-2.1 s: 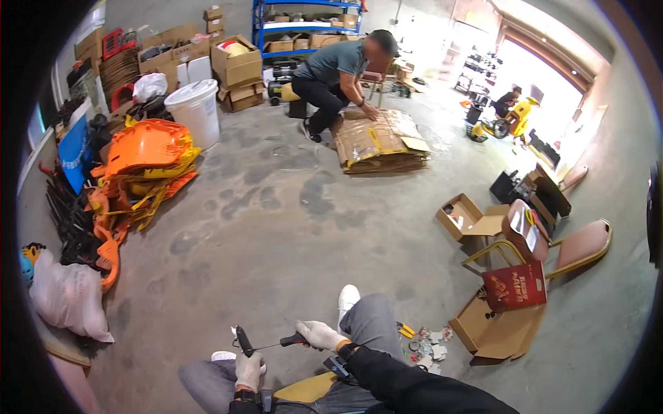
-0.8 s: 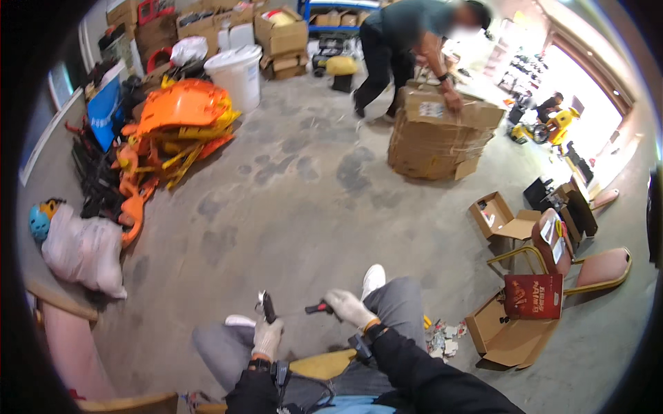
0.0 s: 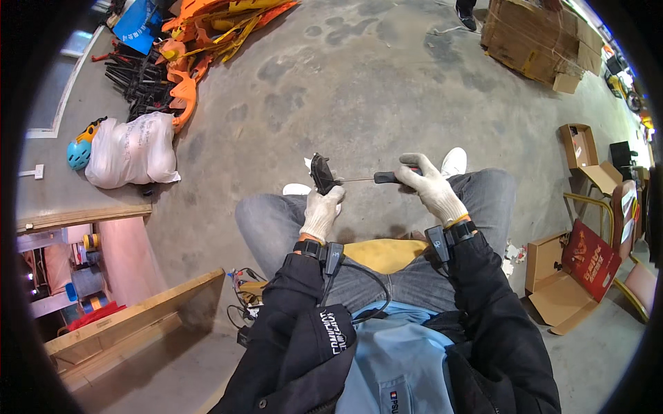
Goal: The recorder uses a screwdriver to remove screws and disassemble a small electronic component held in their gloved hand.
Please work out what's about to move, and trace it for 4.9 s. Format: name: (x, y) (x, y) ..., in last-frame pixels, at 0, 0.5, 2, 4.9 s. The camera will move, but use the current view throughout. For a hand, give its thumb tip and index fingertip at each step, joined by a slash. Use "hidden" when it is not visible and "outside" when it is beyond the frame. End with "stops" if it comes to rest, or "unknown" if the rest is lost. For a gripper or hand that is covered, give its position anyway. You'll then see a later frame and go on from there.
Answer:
red and black screwdriver: (380, 178) (382, 175) (389, 179) (399, 168)
small oval electronic display unit: (321, 174) (322, 174) (322, 171) (307, 153)
left hand: (342, 190)/(339, 184) (343, 189)/(339, 181) (340, 187)/(341, 179) (328, 160)/(327, 153)
right hand: (403, 171)/(403, 161) (401, 168)/(402, 162) (414, 169)/(410, 168) (415, 161)/(410, 174)

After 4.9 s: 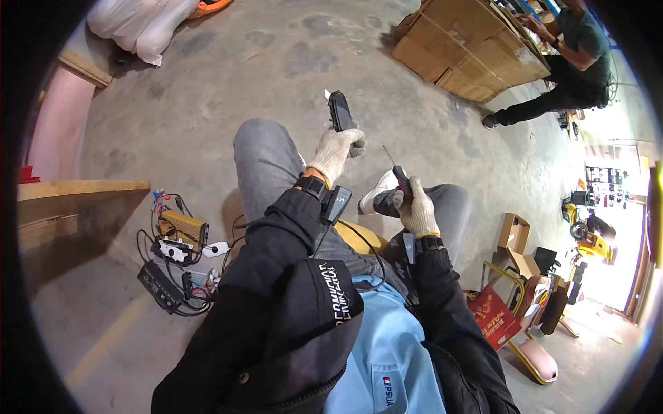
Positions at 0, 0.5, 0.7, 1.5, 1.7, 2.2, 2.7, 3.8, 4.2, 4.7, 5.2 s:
small oval electronic display unit: (341, 114) (335, 115) (337, 113) (338, 115) (337, 113) (335, 115) (336, 117) (338, 115) (343, 128) (344, 137) (334, 142)
left hand: (358, 132)/(356, 126) (354, 132)/(352, 128) (357, 130)/(353, 126) (356, 132)/(353, 126) (356, 130)/(353, 125) (354, 132)/(351, 128) (353, 132)/(350, 127) (355, 132)/(353, 129) (346, 118)/(357, 136) (339, 118)/(354, 141) (326, 118)/(352, 144)
right hand: (417, 176)/(405, 183) (412, 176)/(403, 182) (416, 178)/(406, 183) (414, 173)/(402, 180) (413, 176)/(401, 181) (408, 175)/(398, 182) (409, 176)/(397, 182) (410, 177)/(402, 182) (412, 179)/(405, 176) (421, 180)/(417, 173) (422, 178)/(414, 172)

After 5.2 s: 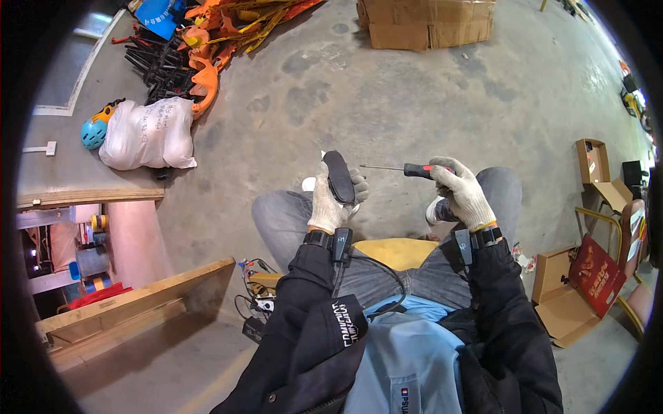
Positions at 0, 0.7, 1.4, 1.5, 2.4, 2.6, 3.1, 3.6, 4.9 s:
red and black screwdriver: (410, 170) (422, 164) (440, 159) (432, 162) (419, 180) (418, 175) stops
small oval electronic display unit: (339, 177) (388, 203) (402, 172) (394, 175) (369, 186) stops
left hand: (321, 160)/(355, 170) (384, 186)/(400, 198) (371, 173)/(383, 164) (392, 178)/(391, 162) (374, 171)/(370, 168) (374, 175)/(358, 156) (372, 176)/(360, 157) stops
right hand: (437, 169)/(431, 164) (414, 188)/(413, 173) (426, 166)/(427, 170) (421, 172)/(422, 178) (426, 191)/(425, 197) (432, 182)/(428, 174) (438, 181)/(431, 171) (436, 181)/(428, 174) (440, 172)/(433, 172)

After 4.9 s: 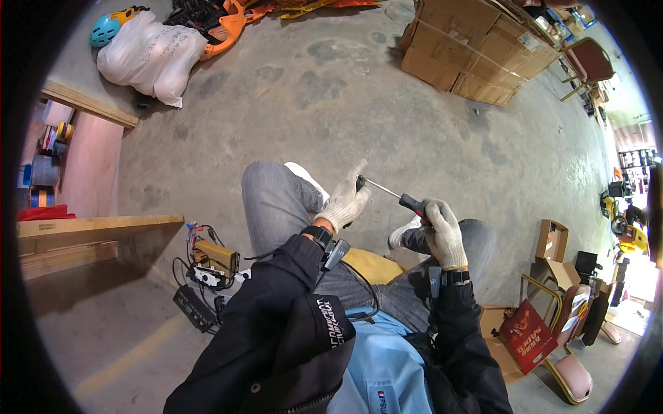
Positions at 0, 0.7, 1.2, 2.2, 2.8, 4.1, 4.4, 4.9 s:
small oval electronic display unit: (358, 189) (359, 190) (361, 193) (343, 191) (361, 189) stops
left hand: (368, 190)/(361, 162) (366, 190)/(360, 163) (365, 194)/(366, 167) (352, 196)/(346, 169) (367, 191)/(362, 165) stops
right hand: (431, 205)/(423, 203) (434, 202)/(428, 197) (433, 207)/(431, 195) (416, 204)/(411, 199) (429, 209)/(430, 199) (430, 201)/(419, 201) (432, 205)/(432, 193) (442, 197)/(431, 193)

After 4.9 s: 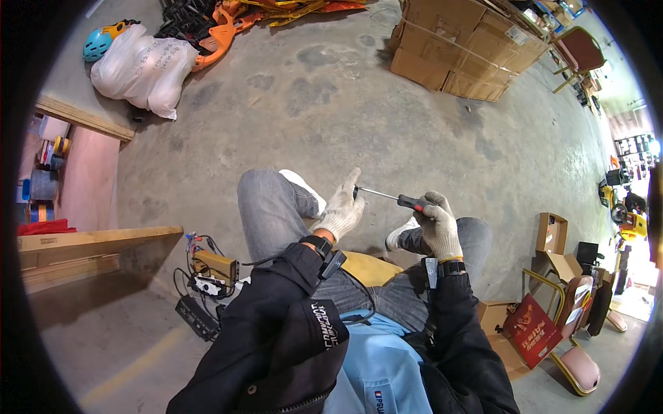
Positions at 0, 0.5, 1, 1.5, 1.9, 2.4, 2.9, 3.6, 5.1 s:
red and black screwdriver: (404, 201) (404, 202) (403, 202) (405, 202) (405, 205) (410, 206) (408, 209) (424, 191) (439, 196)
small oval electronic display unit: (355, 196) (356, 196) (354, 196) (357, 197) (356, 196) (349, 203) (348, 206) (343, 214) (355, 210)
left hand: (359, 196)/(355, 169) (361, 196)/(355, 168) (359, 196)/(354, 166) (362, 198)/(356, 168) (361, 200)/(355, 171) (362, 188)/(351, 174) (361, 189)/(356, 182) (353, 202)/(349, 204) (364, 191)/(362, 193)
right hand: (435, 197)/(425, 193) (433, 199)/(425, 193) (429, 202)/(422, 197) (432, 201)/(425, 195) (428, 200)/(420, 199) (432, 204)/(427, 202) (425, 212)/(423, 206) (444, 196)/(427, 202) (449, 200)/(435, 204)

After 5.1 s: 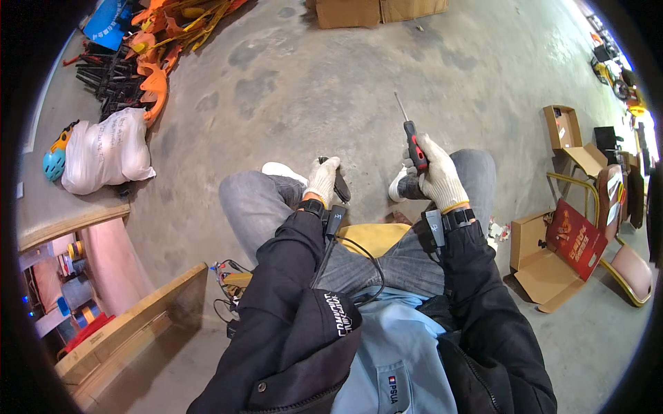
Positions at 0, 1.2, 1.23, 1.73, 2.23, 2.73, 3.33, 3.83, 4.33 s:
red and black screwdriver: (410, 132) (367, 164) (370, 166) (369, 166) (369, 154) (358, 164) (376, 153) (388, 147) (397, 146)
small oval electronic display unit: (337, 181) (350, 166) (353, 165) (362, 169) (361, 152) (339, 163) (334, 158) stops
black oval display cover: hidden hidden hidden hidden hidden (351, 163) (358, 149) (368, 143) (377, 141)
left hand: (335, 159)/(336, 161) (331, 138)/(350, 142) (332, 138)/(350, 143) (350, 143)/(359, 151) (342, 154)/(351, 159) (337, 158)/(355, 165) (326, 147)/(342, 144) (309, 144)/(335, 138) (335, 157)/(342, 151)
right hand: (422, 133)/(410, 142) (356, 184)/(361, 168) (354, 186)/(361, 167) (356, 192)/(368, 177) (354, 174)/(369, 164) (348, 189)/(356, 183) (366, 169)/(366, 164) (375, 160)/(379, 154) (383, 155)/(388, 155)

